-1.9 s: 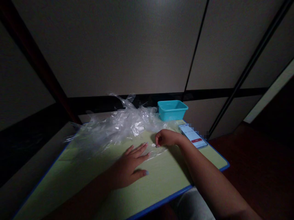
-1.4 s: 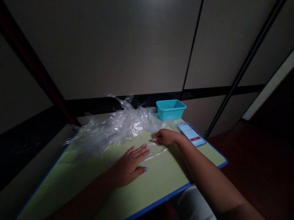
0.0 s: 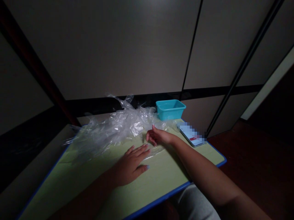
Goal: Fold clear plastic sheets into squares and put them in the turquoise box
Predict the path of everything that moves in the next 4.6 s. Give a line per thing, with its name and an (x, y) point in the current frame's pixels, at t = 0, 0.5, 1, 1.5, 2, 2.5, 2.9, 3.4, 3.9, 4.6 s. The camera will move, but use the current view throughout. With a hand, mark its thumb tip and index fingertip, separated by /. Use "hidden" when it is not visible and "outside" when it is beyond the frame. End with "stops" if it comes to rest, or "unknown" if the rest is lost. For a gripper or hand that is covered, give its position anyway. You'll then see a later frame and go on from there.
left hand: (147, 167)/(152, 152) (146, 167)/(152, 152) (147, 168)/(153, 154) (147, 168)/(153, 154) (147, 169)/(155, 157) (147, 169)/(154, 157) (147, 169)/(154, 154) (123, 149)/(136, 138) (116, 141)/(135, 139) (138, 156)/(142, 147)
right hand: (152, 124)/(147, 141) (155, 124)/(153, 141) (153, 122)/(148, 140) (154, 124)/(153, 143) (152, 128)/(152, 147) (152, 136)/(161, 150) (155, 135)/(164, 145) (153, 135)/(155, 136) (149, 136)/(151, 141) (150, 130)/(151, 138)

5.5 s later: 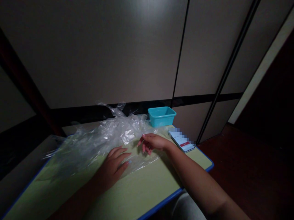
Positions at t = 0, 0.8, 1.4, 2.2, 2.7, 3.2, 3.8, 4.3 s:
left hand: (127, 163)/(131, 155) (124, 156)/(123, 152) (117, 151)/(107, 160) (106, 146)/(99, 158) (104, 145)/(103, 158) (126, 161)/(126, 151) (134, 182)/(138, 157) (131, 174)/(138, 158)
right hand: (141, 135)/(139, 145) (145, 132)/(139, 146) (144, 133)/(140, 143) (141, 141)/(140, 148) (140, 141)/(140, 149) (140, 142)/(140, 149) (140, 142)/(140, 149) (142, 139)/(141, 145)

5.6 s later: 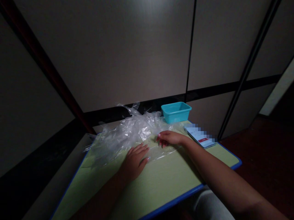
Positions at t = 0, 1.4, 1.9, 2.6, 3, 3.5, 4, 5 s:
right hand: (157, 136)/(157, 142) (161, 138)/(167, 142) (169, 146)/(168, 142) (169, 146)/(169, 142) (169, 146)/(169, 143) (160, 140)/(164, 143) (160, 145)/(162, 145) (162, 146)/(167, 144)

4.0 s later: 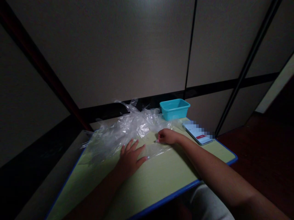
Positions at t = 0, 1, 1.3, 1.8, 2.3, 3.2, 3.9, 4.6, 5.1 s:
right hand: (158, 142)/(160, 142) (160, 142)/(165, 141) (164, 143)/(170, 136) (167, 141)/(173, 133) (171, 145)/(174, 136) (165, 139)/(170, 134) (158, 140)/(159, 142) (155, 141)/(156, 143) (155, 142)/(156, 143)

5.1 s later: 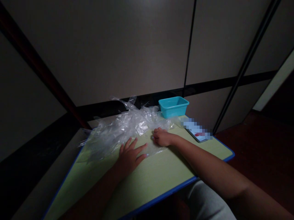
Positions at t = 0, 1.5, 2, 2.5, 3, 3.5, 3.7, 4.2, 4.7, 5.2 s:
left hand: (144, 155)/(146, 145) (144, 155)/(146, 145) (144, 155)/(146, 145) (144, 155)/(146, 145) (144, 155)/(146, 145) (144, 155)/(146, 145) (144, 155)/(146, 145) (141, 147)/(141, 140) (136, 143)/(134, 147) (137, 150)/(131, 149)
right hand: (154, 139)/(155, 141) (170, 138)/(170, 138) (173, 137)/(172, 137) (167, 141)/(171, 135) (165, 141)/(170, 134) (166, 142)/(171, 134) (165, 142)/(170, 134) (159, 135)/(162, 133) (160, 137)/(159, 138) (157, 139)/(160, 141)

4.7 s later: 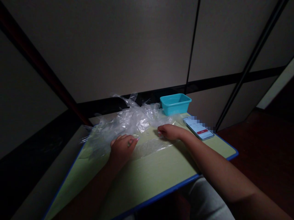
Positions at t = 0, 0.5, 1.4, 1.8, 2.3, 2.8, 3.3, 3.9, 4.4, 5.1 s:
folded clear plastic sheet: (150, 147) (150, 147) (147, 149) (146, 150) (150, 147) (144, 147) (140, 146) (133, 147) (131, 151) (122, 152)
left hand: (137, 140)/(135, 144) (138, 147)/(132, 147) (142, 150)/(134, 154) (140, 146)/(133, 152) (143, 146)/(139, 152) (140, 142)/(136, 149) (136, 138)/(134, 145) (133, 136)/(130, 144) (132, 135)/(131, 141) (129, 130)/(130, 140)
right hand: (161, 135)/(160, 135) (158, 137)/(161, 138) (158, 143)/(161, 137) (158, 144)/(161, 136) (159, 143)/(161, 136) (158, 143)/(161, 136) (155, 146)/(158, 137) (152, 147)/(157, 141) (150, 148)/(153, 148) (149, 158)/(147, 157)

